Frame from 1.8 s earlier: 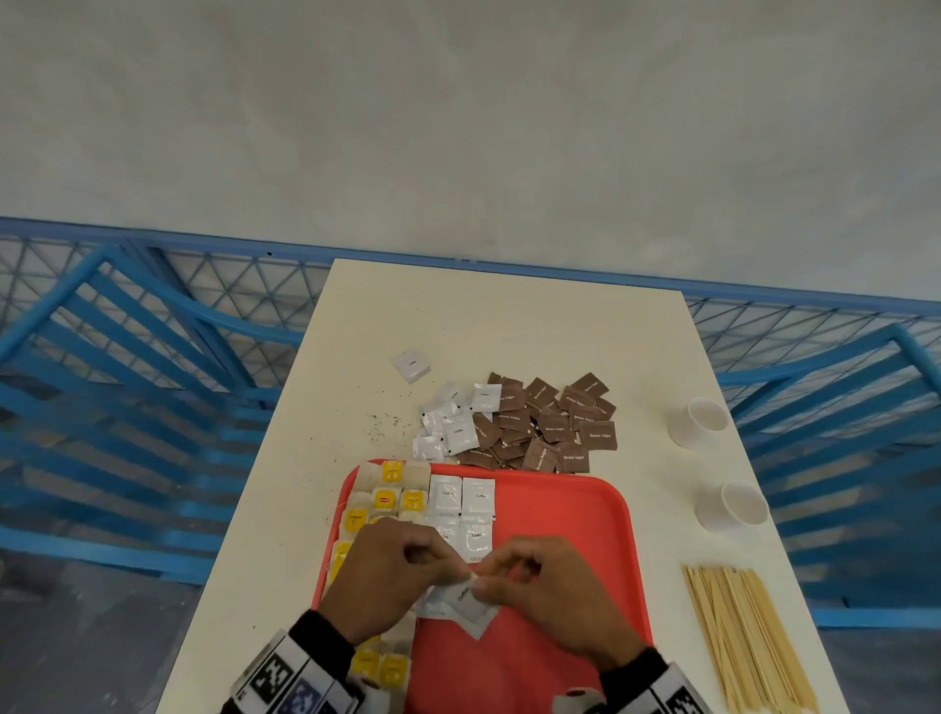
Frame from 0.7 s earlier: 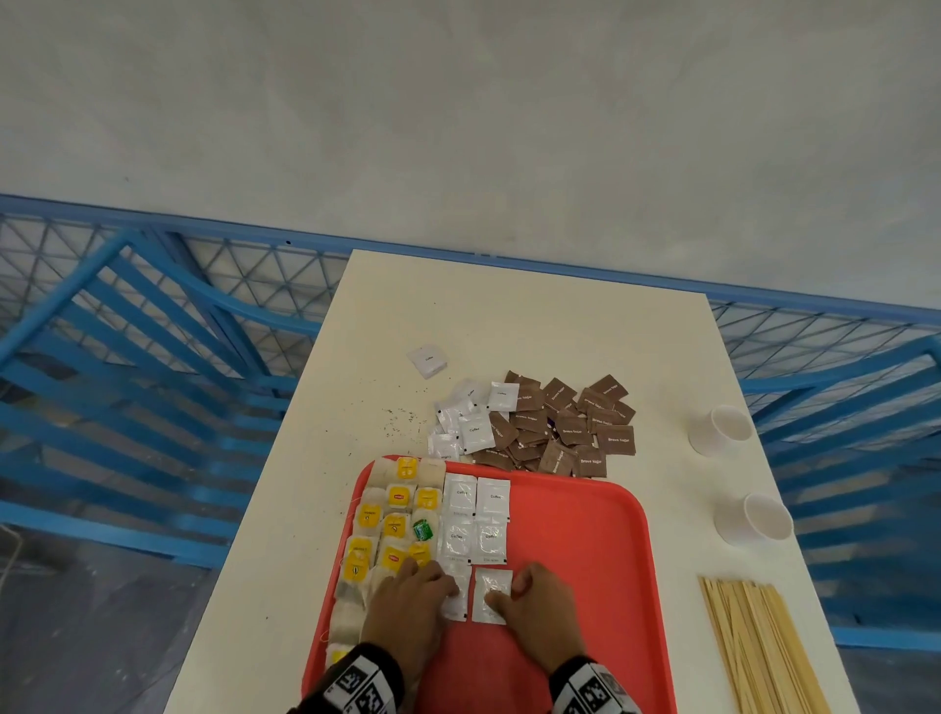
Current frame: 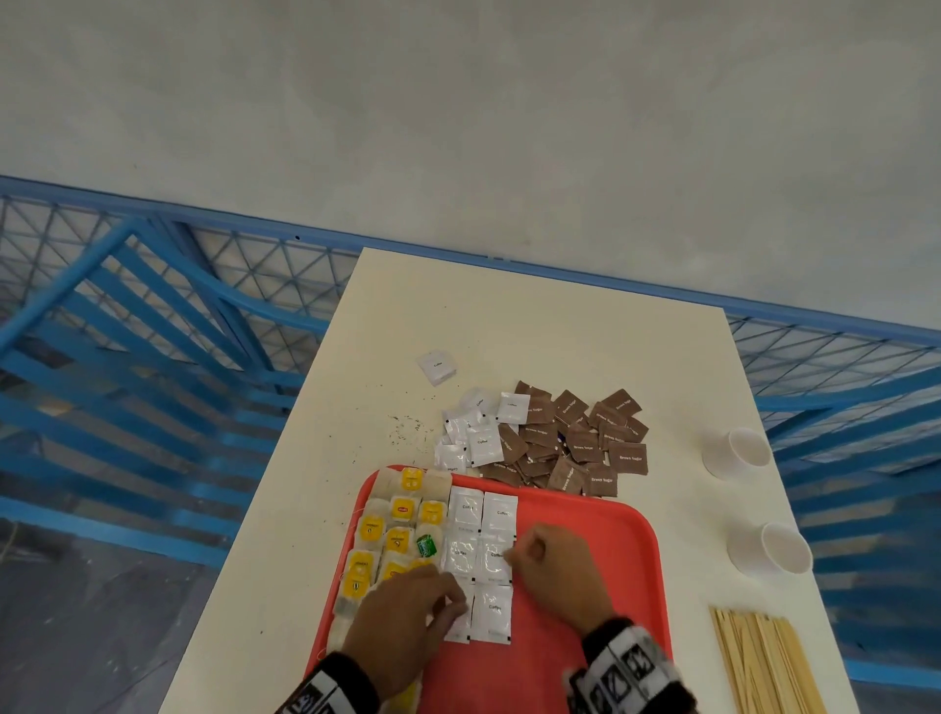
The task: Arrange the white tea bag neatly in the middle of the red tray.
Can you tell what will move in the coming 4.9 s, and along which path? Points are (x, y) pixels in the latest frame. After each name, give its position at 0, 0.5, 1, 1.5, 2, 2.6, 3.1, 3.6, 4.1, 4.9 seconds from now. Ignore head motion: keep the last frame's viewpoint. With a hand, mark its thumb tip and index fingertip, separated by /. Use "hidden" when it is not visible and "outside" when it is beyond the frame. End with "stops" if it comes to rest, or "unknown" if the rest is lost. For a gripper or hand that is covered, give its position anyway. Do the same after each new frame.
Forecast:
bunch of white sachets: (469, 434) (456, 438) (456, 438) (502, 405) (474, 582) (458, 586) (410, 598) (410, 594) (343, 675) (351, 691)
white sachet: hidden hidden hidden hidden hidden hidden (477, 572) (465, 586) (455, 685) (445, 668)
left hand: (470, 606)/(469, 606) (421, 445)/(410, 453) (446, 457)/(437, 445) (459, 409)/(447, 412) (471, 553)/(511, 554) (474, 546)/(491, 537) (440, 571)/(452, 536) (457, 588)/(446, 600) (384, 649)/(382, 631) (393, 630)/(380, 670)
right hand: (505, 552)/(522, 571) (477, 453)/(459, 414) (473, 445)/(469, 433) (521, 421)/(519, 401) (467, 614)/(475, 590) (455, 592)/(488, 554) (495, 555)/(499, 556) (473, 571)/(483, 588) (459, 684)/(482, 708) (460, 660)/(477, 679)

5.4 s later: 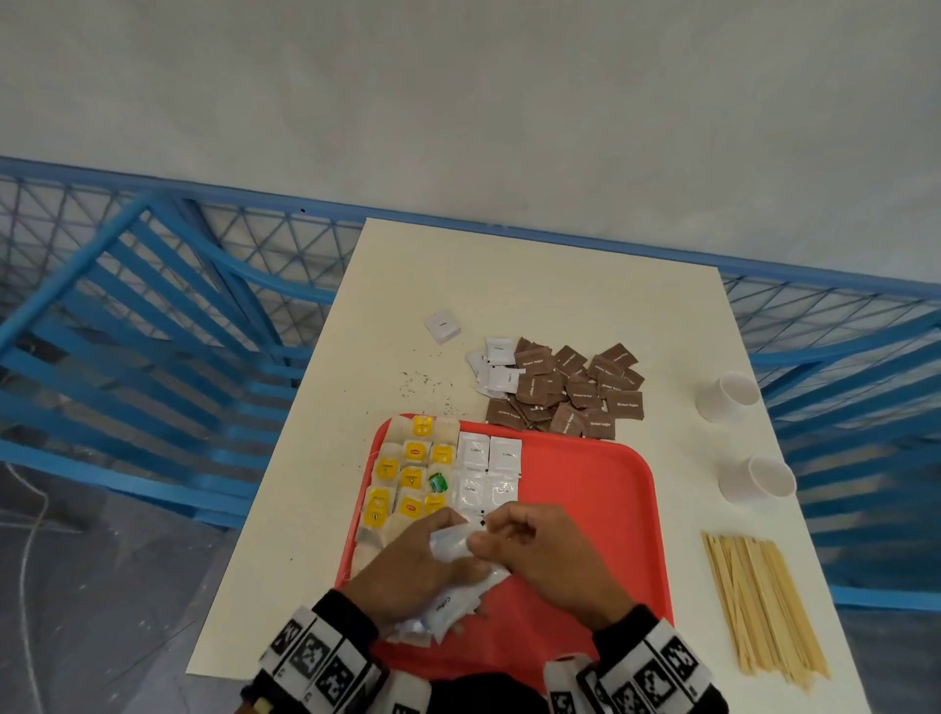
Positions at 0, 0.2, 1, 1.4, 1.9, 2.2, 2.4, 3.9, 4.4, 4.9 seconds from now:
bunch of white sachets: (453, 583) (456, 551) (452, 527) (450, 525) (419, 553) (419, 570) (418, 579) (357, 618) (371, 609) (422, 552)
white sachet: (457, 543) (494, 528) (505, 546) (511, 586) (499, 590) (499, 587) stops
left hand: (492, 565)/(475, 549) (501, 553)/(484, 526) (483, 538)/(471, 549) (463, 535)/(460, 550) (446, 555)/(428, 571) (455, 541)/(445, 578) (455, 547)/(459, 549) (390, 571)/(384, 598) (394, 536)/(411, 569) (455, 508)/(457, 500)
right hand: (469, 538)/(478, 540) (507, 509)/(510, 535) (508, 540)/(507, 522) (517, 555)/(519, 560) (507, 566)/(516, 569) (518, 566)/(524, 576) (528, 556)/(533, 568) (469, 602)/(455, 611) (459, 589)/(457, 593) (456, 524)/(479, 532)

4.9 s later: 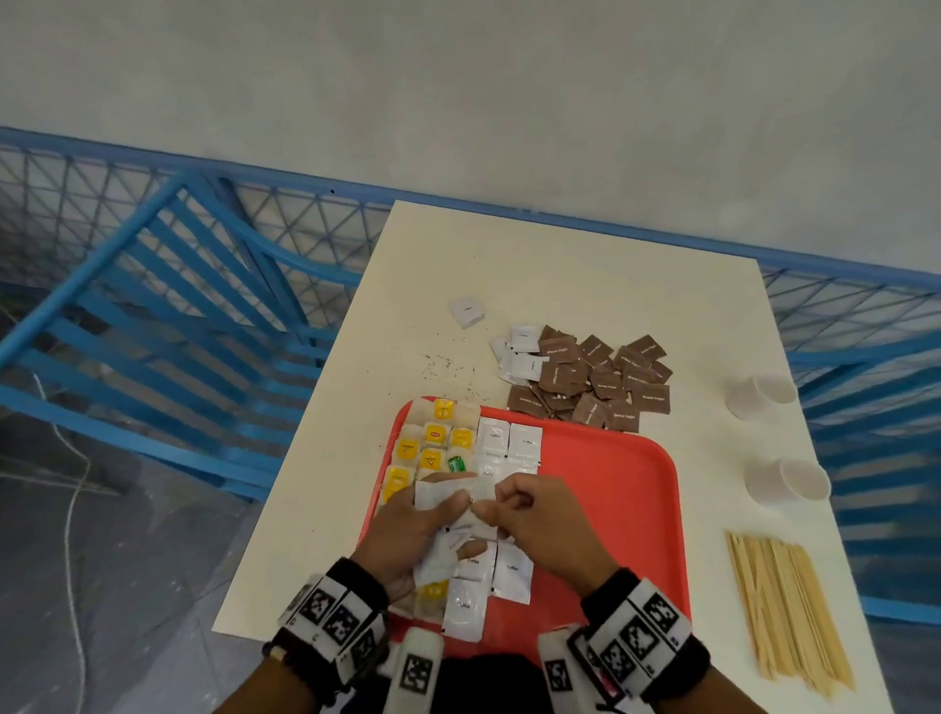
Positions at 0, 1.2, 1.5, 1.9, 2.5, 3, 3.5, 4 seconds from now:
bunch of white sachets: (440, 533) (419, 568) (429, 567) (457, 538) (447, 484) (439, 471) (412, 488) (439, 494)
white sachet: (468, 501) (504, 620) stops
white sachet: hidden hidden hidden (483, 504) (498, 503) (483, 464) (495, 436) (495, 431)
left hand: (473, 491)/(476, 484) (458, 545)/(452, 557) (458, 557)/(463, 539) (502, 500)/(498, 503) (496, 488)/(478, 499) (483, 470)/(465, 478) (445, 482)/(446, 497) (451, 435)/(467, 434)
right hand: (474, 507)/(497, 516) (520, 590)/(509, 599) (513, 572)/(508, 573) (496, 496)/(499, 504) (503, 489)/(513, 492) (490, 459)/(497, 464) (501, 435)/(510, 439) (477, 455)/(490, 484)

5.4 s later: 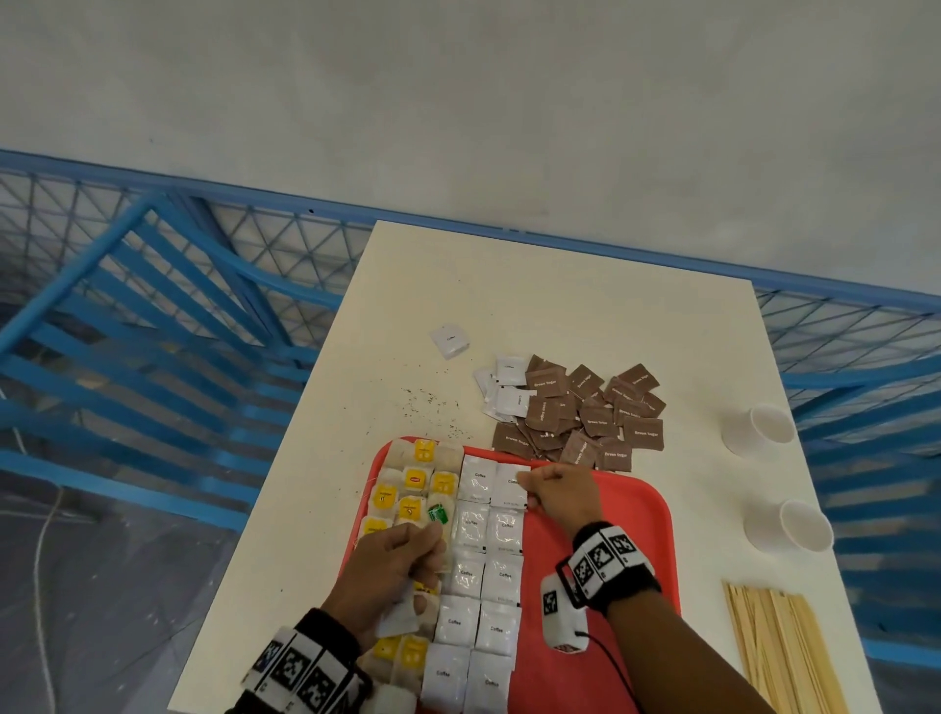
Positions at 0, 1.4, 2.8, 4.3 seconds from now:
white sachet: hidden (484, 556) (470, 526) (470, 526)
white square sachet: (450, 340) (450, 340) (450, 340) (430, 376)
small bunch of white sachets: (506, 389) (506, 389) (505, 389) (512, 369)
left hand: (441, 524)/(445, 552) (474, 564)/(462, 584) (419, 422)/(396, 442) (426, 388)/(417, 363)
right hand: (521, 476)/(525, 490) (498, 549)/(502, 561) (534, 381)/(531, 391) (506, 368)/(520, 377)

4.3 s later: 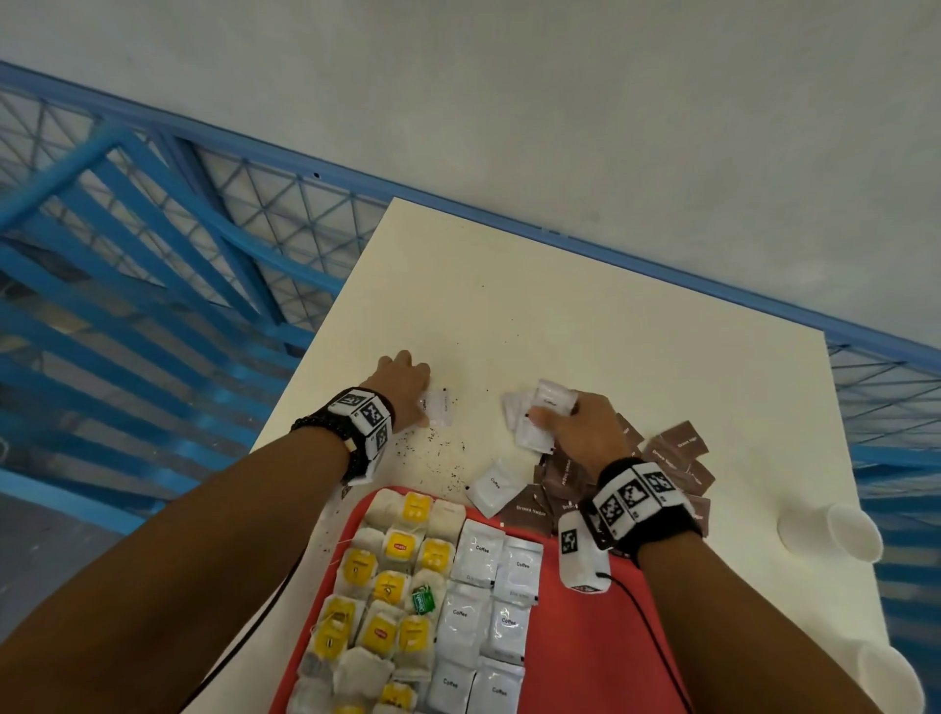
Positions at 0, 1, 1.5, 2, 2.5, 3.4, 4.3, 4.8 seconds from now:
white square sachet: (435, 406) (419, 451) hidden hidden hidden hidden hidden hidden
small bunch of white sachets: (538, 414) (585, 489) outside (298, 710) outside outside outside outside
white sachet: (494, 487) (494, 487) (494, 487) (512, 509) (535, 536) outside (511, 651) (512, 655)
left hand: (428, 420)/(421, 385) (428, 466)/(454, 448) (480, 599)/(498, 604) (355, 650)/(398, 574) (460, 624)/(445, 610) outside (425, 696)/outside (426, 654)/(441, 651)
right hand: (531, 413)/(547, 428) (576, 461)/(569, 454) (448, 639)/(480, 586) (483, 478)/(514, 435) (557, 509)/(552, 517) outside (546, 604)/(552, 624) (529, 669)/(536, 688)

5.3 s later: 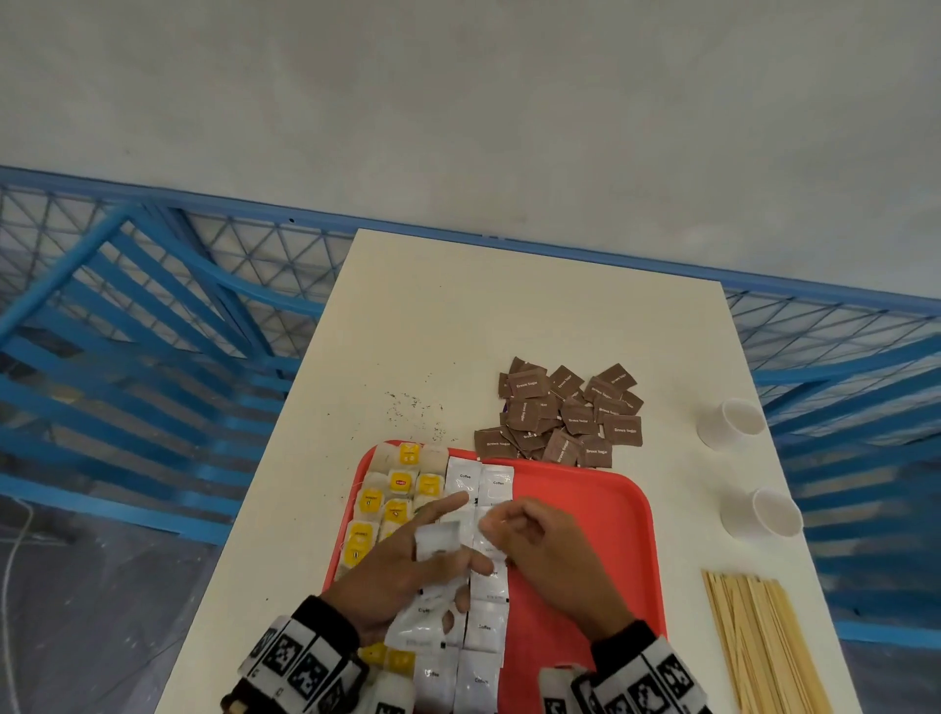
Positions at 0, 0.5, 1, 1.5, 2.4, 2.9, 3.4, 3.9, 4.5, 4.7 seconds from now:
small bunch of white sachets: (431, 592) (410, 637) (375, 677) (365, 666) (358, 641) (401, 563) (415, 543) (411, 522) (392, 595) (401, 607)
white sachet: hidden (460, 568) (440, 608) (441, 571) (450, 569) stops
white sachet: hidden hidden hidden hidden hidden (415, 569) (469, 568) (505, 547) (491, 579) (490, 580)
left hand: (472, 562)/(474, 501) (483, 598)/(471, 604) (448, 635)/(439, 639) (430, 615)/(418, 630) (394, 570)/(402, 596) (403, 510)/(418, 507) (470, 536)/(447, 556) (458, 511)/(443, 535) (432, 553)/(429, 587) (414, 525)/(448, 562)
right hand: (481, 527)/(485, 530) (478, 558)/(481, 571) (482, 581)/(477, 587) (460, 561)/(463, 573) (471, 547)/(481, 559) (400, 587)/(424, 617) (480, 561)/(483, 564) (521, 542)/(522, 553) (512, 572)/(517, 588) (512, 576)/(515, 591)

